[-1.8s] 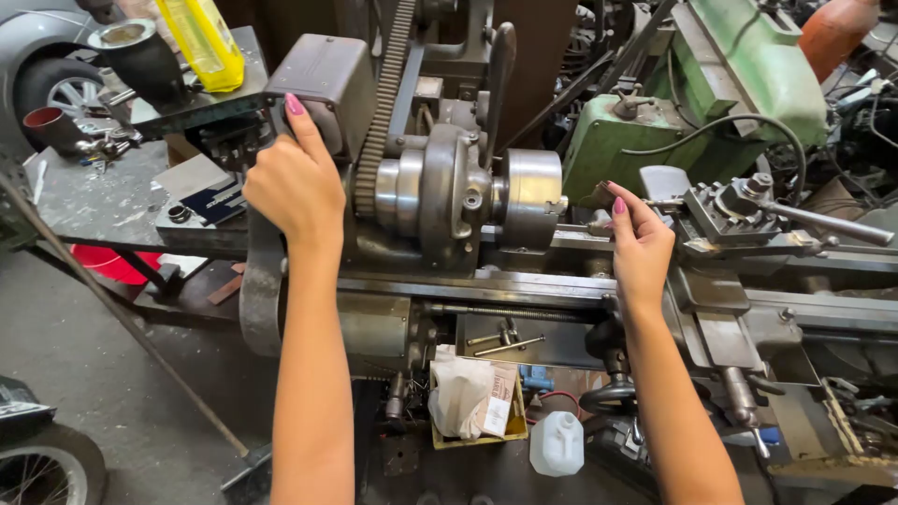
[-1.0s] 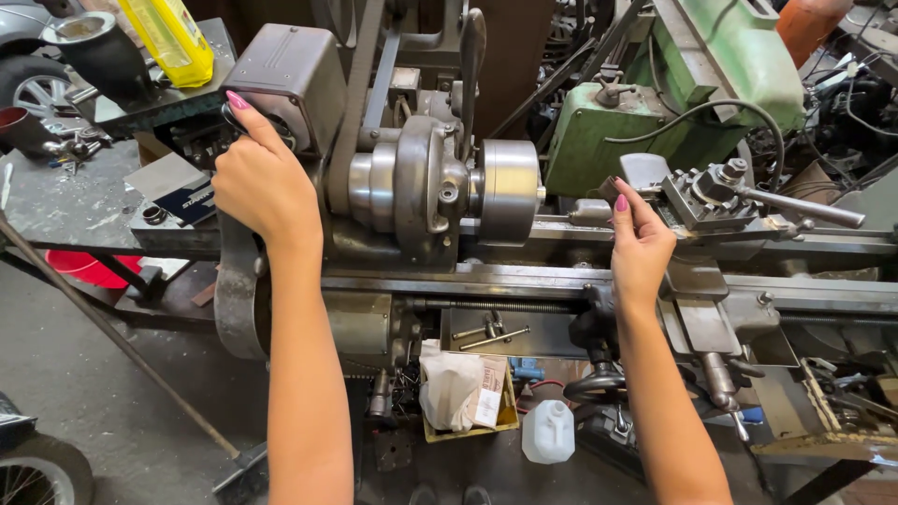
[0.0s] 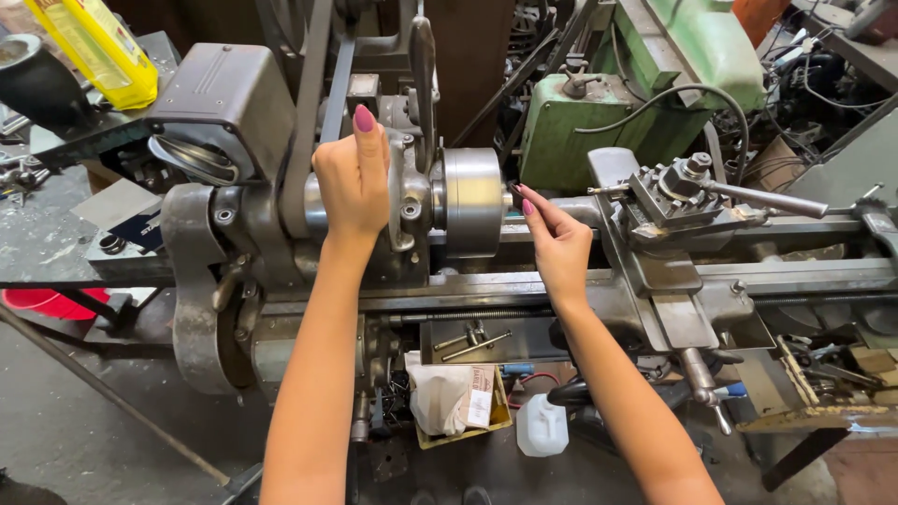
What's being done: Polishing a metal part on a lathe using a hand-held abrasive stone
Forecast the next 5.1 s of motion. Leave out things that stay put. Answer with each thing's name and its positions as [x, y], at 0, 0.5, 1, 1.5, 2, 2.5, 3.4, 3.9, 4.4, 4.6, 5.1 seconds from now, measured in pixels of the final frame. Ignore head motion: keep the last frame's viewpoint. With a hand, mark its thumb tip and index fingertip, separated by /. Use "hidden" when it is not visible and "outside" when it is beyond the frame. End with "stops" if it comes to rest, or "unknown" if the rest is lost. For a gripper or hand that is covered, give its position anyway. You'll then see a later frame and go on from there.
left hand: [360, 119]/[379, 180] [389, 129]/[382, 189] [404, 133]/[390, 189] [408, 126]/[389, 189] [416, 125]/[392, 187] [455, 149]/[441, 152] [455, 151]/[455, 120] stops

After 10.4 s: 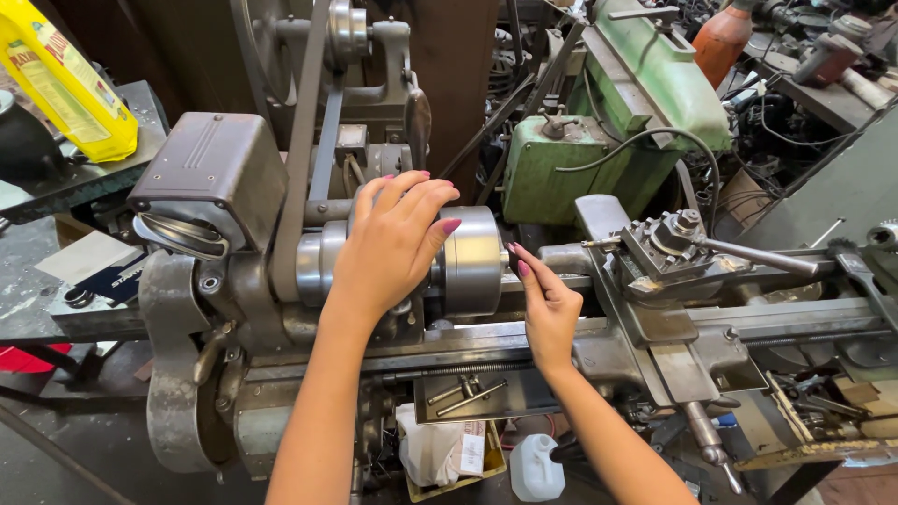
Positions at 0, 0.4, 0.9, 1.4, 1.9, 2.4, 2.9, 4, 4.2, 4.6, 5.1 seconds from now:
small brown abrasive stone: [512, 257] [512, 256] [560, 244] [514, 270] [541, 249] [567, 276] [561, 305] [515, 263] [515, 261] [513, 268] [512, 269]
left hand: [456, 222]/[454, 194] [454, 222]/[455, 193] [454, 220]/[453, 194] [454, 221]/[453, 196] [455, 222]/[454, 195] [553, 313]/[551, 270] [558, 320]/[557, 313] [428, 193]/[399, 160] [420, 196]/[392, 167] [412, 195]/[391, 170] [412, 195]/[392, 171]
right hand: [522, 263]/[516, 247] [525, 262]/[519, 247] [580, 250]/[571, 232] [526, 271]/[519, 259] [560, 255]/[553, 240] [561, 295]/[593, 253] [547, 327]/[565, 288] [519, 275]/[518, 257] [526, 277]/[520, 253] [525, 281]/[515, 258] [524, 281]/[515, 259]

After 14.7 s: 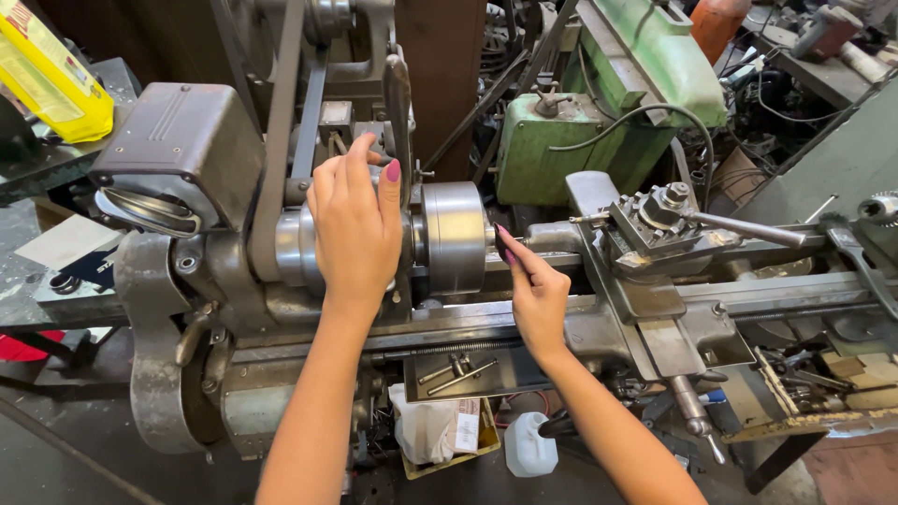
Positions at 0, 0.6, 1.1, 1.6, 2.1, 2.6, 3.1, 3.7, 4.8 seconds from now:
small brown abrasive stone: [500, 238] [505, 235] [527, 218] [525, 224] [534, 228] [517, 219] [504, 216] [499, 220] [497, 224]
right hand: [512, 251]/[500, 231] [520, 246]/[509, 226] [543, 228]/[536, 208] [533, 236]/[537, 225] [540, 223]/[543, 202] [522, 221]/[518, 218] [529, 222]/[509, 215] [524, 223]/[504, 218] [516, 227]/[500, 222]

